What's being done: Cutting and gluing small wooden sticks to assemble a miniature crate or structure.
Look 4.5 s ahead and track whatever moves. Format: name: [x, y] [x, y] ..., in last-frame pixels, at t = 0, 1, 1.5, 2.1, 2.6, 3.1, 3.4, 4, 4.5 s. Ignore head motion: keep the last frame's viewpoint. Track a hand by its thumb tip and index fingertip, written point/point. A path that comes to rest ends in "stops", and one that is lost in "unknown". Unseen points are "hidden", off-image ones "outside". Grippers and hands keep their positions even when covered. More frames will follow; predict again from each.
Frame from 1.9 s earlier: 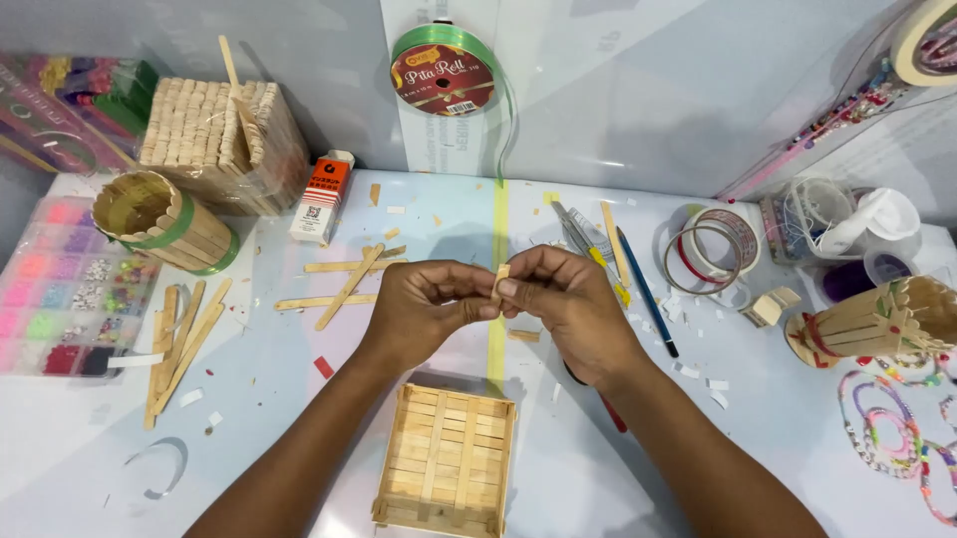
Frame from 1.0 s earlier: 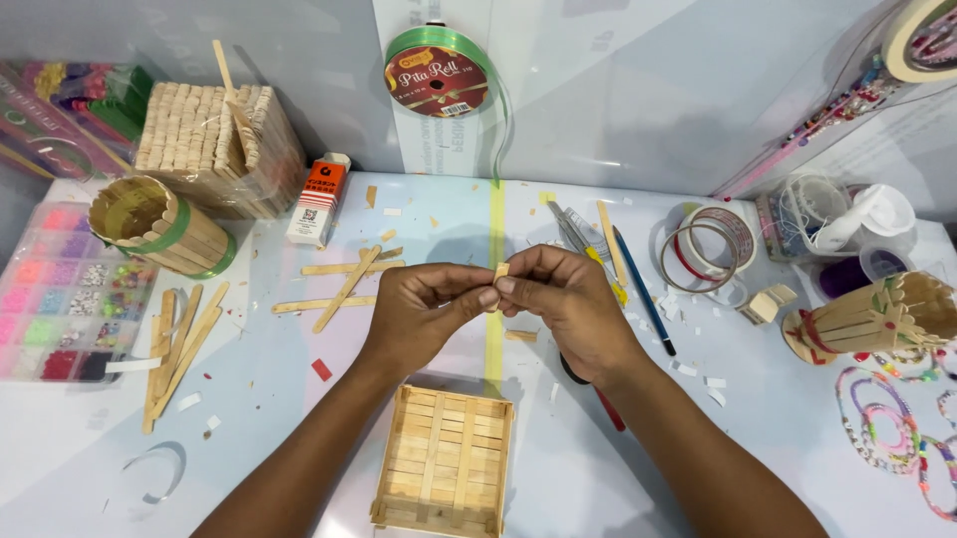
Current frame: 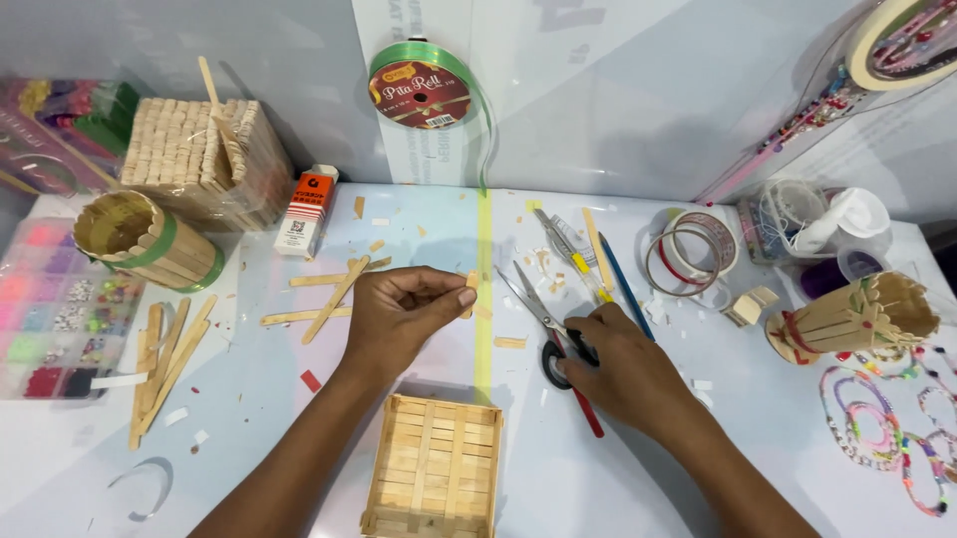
black-handled scissors: [550, 329] [542, 363] [533, 365] [533, 366] [536, 369] [540, 372] [543, 374] stops
short wooden stick piece: [470, 290] [495, 310] [509, 322] [508, 325] [506, 336] [507, 339] [507, 341] [507, 346] [506, 350]
left hand: [472, 295]/[473, 287] [495, 321]/[493, 311] [510, 334]/[506, 327] [508, 340]/[506, 329] [509, 344]/[504, 337] [506, 349]/[504, 337] [507, 352]/[504, 342] [505, 358]/[503, 346] [502, 363]/[502, 352]
right hand: [569, 366]/[570, 328] [531, 399]/[521, 358] [519, 398]/[512, 359] [515, 400]/[518, 374] [524, 408]/[522, 380] [529, 411]/[523, 384] [534, 416]/[526, 388] [540, 422]/[533, 394] [544, 428]/[529, 391]

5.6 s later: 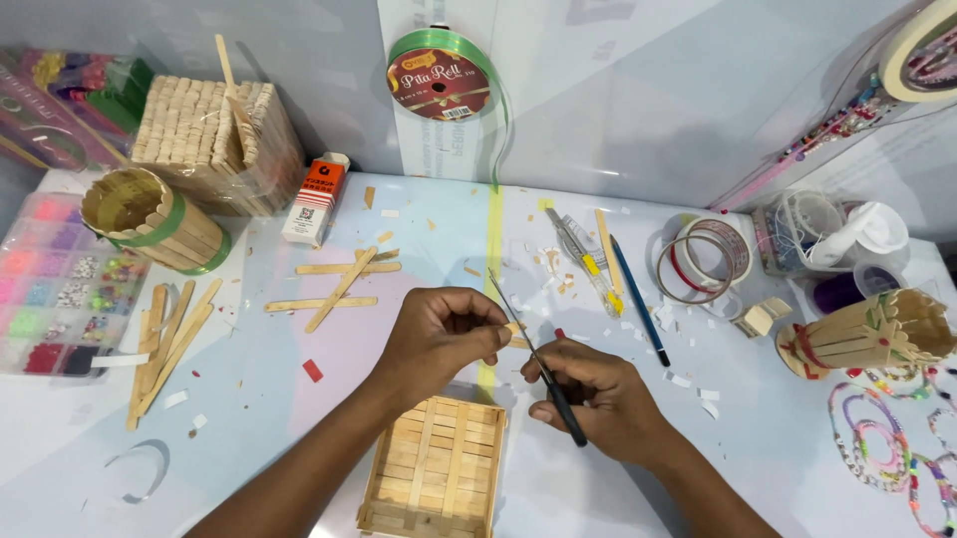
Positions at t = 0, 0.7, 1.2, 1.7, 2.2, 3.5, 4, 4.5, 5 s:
black-handled scissors: [544, 371] [547, 375] [552, 382] [554, 384] [552, 382] [586, 348] [594, 350] [604, 346] [608, 341]
short wooden stick piece: [510, 330] [515, 341] [515, 346] [516, 351] [512, 356] [524, 351] [539, 365] [548, 354] [547, 364]
left hand: [510, 333]/[506, 334] [513, 345]/[513, 339] [508, 352]/[513, 347] [512, 358]/[513, 351] [506, 360]/[509, 355] [539, 367]/[537, 354] [541, 374]/[543, 368] [552, 366]/[548, 369] [543, 372]/[547, 375]
right hand: [531, 412]/[524, 368] [535, 419]/[526, 382] [546, 429]/[536, 366] [551, 434]/[544, 366] [553, 434]/[544, 369] [542, 377]/[570, 368] [550, 386]/[580, 376] [556, 376]/[586, 370] [558, 373]/[587, 361]

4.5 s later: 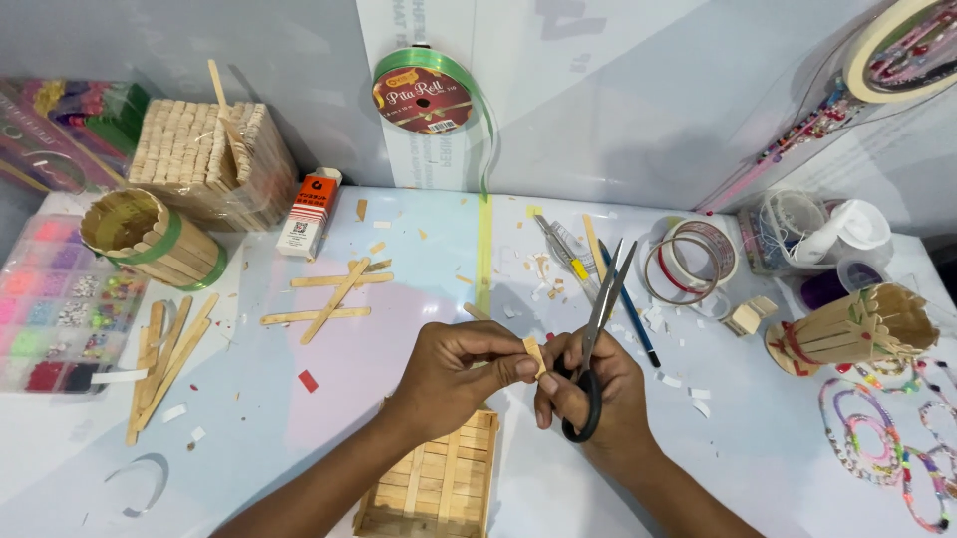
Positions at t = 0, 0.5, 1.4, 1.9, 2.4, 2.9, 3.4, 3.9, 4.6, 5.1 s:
black-handled scissors: [589, 347] [593, 341] [602, 338] [589, 344] [578, 359] [573, 369] [577, 359] [568, 371] [547, 388] [547, 389]
short wooden stick piece: [534, 356] [534, 365] [548, 354] [534, 366] [537, 382] [537, 387] [536, 382] [514, 345] stops
left hand: [537, 367]/[534, 370] [530, 373]/[534, 376] [545, 362]/[549, 381] [515, 376]/[528, 377] [521, 389]/[532, 391] [522, 392]/[531, 393] [524, 384]/[534, 389] [504, 352]/[507, 360] [507, 353]/[513, 350] [508, 353]/[514, 351]
right hand: [544, 377]/[573, 370] [544, 374]/[573, 362] [553, 359]/[580, 354] [542, 373]/[565, 357] [538, 391]/[553, 373] [536, 397]/[552, 381] [535, 393]/[552, 376] [540, 404]/[543, 386] [526, 425]/[529, 407] [525, 424]/[528, 405]

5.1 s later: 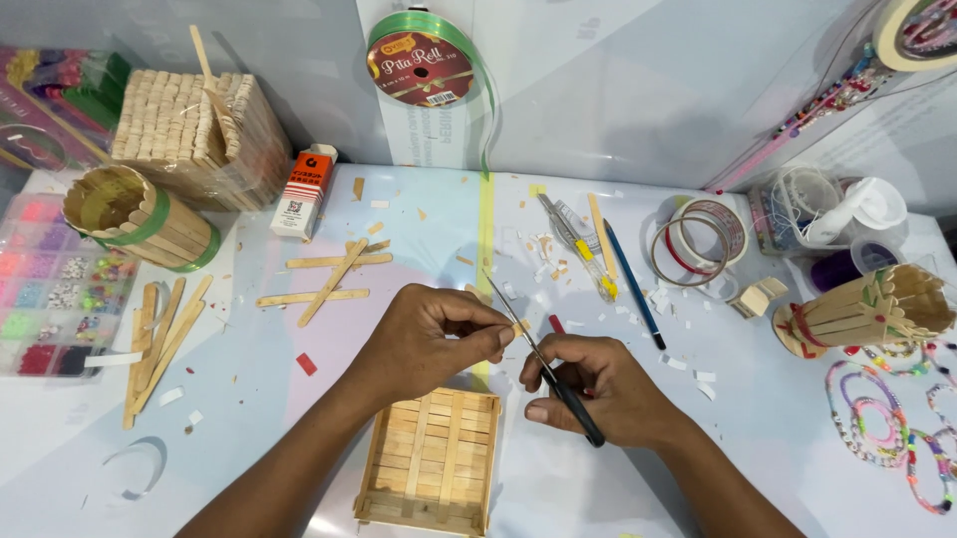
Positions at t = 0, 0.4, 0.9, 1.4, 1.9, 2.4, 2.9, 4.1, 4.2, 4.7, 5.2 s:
black-handled scissors: [549, 374] [546, 373] [543, 371] [542, 366] [593, 326] [594, 331] [594, 331] [560, 309] stops
short wooden stick piece: [517, 329] [516, 329] [516, 329] [510, 333] [482, 289] [468, 277] [471, 308] [500, 350] [508, 349] [534, 333] [540, 320]
long wooden popsicle stick: [332, 282] [332, 282] [332, 282] [332, 282] [332, 282] [332, 282] [332, 282] [332, 282] [332, 282] [351, 256] [423, 253]
left hand: [509, 338]/[515, 335] [507, 338]/[514, 336] [505, 339]/[513, 337] [507, 336]/[511, 341] [472, 296]/[488, 287] [456, 293]/[463, 279] [463, 328]/[466, 309] [496, 357]/[487, 350] [502, 343]/[500, 329] [339, 278]/[337, 267] [414, 249]/[407, 252]
right hand: [526, 410]/[530, 390] [522, 409]/[529, 391] [522, 398]/[544, 398] [517, 398]/[543, 395] [604, 372]/[609, 331] [600, 375]/[608, 332] [597, 377]/[607, 334] [520, 365]/[506, 340] [522, 365]/[515, 341] [550, 348]/[544, 330] [547, 335]/[547, 314]

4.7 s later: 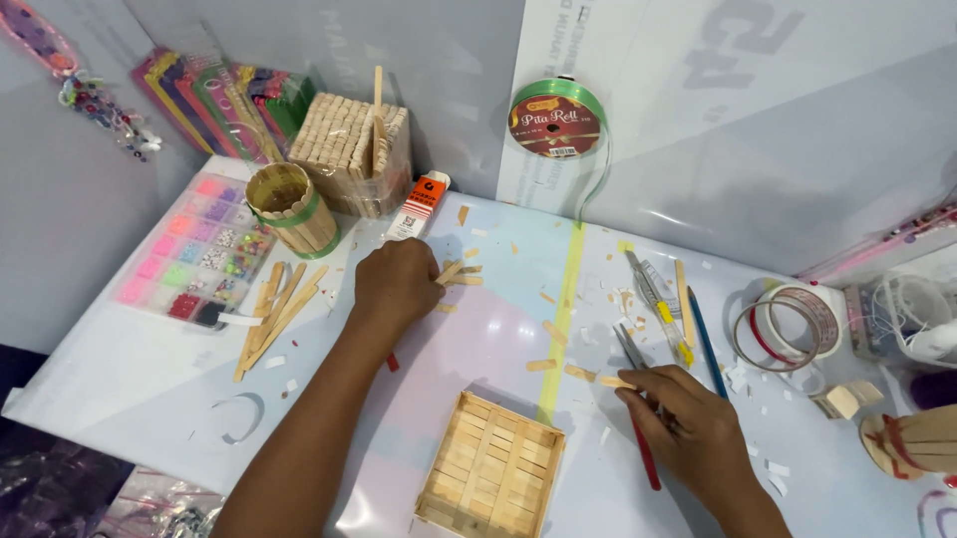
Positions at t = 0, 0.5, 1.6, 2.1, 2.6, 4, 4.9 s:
short wooden stick piece: [610, 381] [622, 368] [611, 334] [600, 340] [598, 341] [598, 346] [596, 351]
long wooden popsicle stick: [446, 275] [522, 285] [584, 324] [590, 339] [591, 341] [594, 347] [595, 352]
left hand: [434, 292]/[434, 282] [519, 279]/[511, 281] [561, 303]/[571, 323] [581, 324]/[588, 344] [584, 328]/[588, 350] [580, 336]/[587, 356] [580, 340]/[585, 363]
right hand: [624, 399]/[621, 380] [626, 385]/[630, 365] [620, 346]/[629, 334] [610, 349]/[611, 334] [610, 347]/[608, 334] [617, 352]/[616, 344] [616, 358]/[615, 350]

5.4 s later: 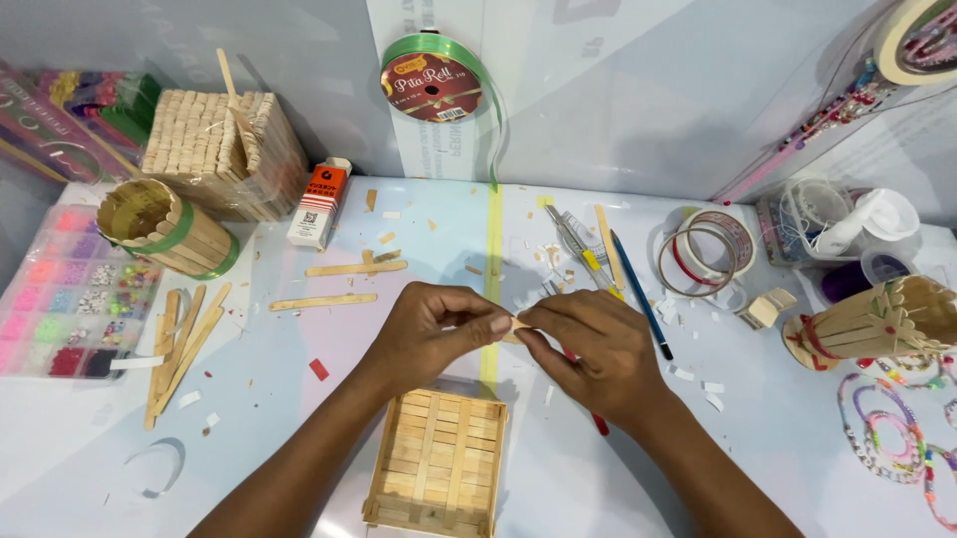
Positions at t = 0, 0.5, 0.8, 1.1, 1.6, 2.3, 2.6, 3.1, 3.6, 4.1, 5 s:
black-handled scissors: [570, 332] [570, 332] [593, 343] [592, 342] [611, 326] [603, 345] [604, 347] [599, 344] [570, 373] [521, 346] [520, 338]
long wooden popsicle stick: [520, 323] [537, 304] [482, 241] [485, 243] [489, 241] [492, 244] [493, 245] [495, 247] [518, 264] [537, 279] [538, 279]
left hand: [508, 323]/[512, 328] [488, 312]/[497, 306] [438, 263]/[443, 255] [443, 262]/[445, 258] [446, 263]/[450, 258] [450, 265]/[453, 260] [450, 265]/[456, 260] [454, 267]/[458, 262] [473, 283]/[477, 279] [488, 298]/[491, 295] [489, 299]/[493, 294]
right hand: [521, 327]/[520, 320] [564, 304]/[569, 281] [614, 374]/[612, 340] [605, 383]/[607, 353] [614, 371]/[616, 332] [577, 393]/[597, 292] [576, 392]/[588, 303] [579, 391]/[607, 332] [551, 415]/[543, 384] [501, 379]/[498, 360] [501, 368]/[499, 353]

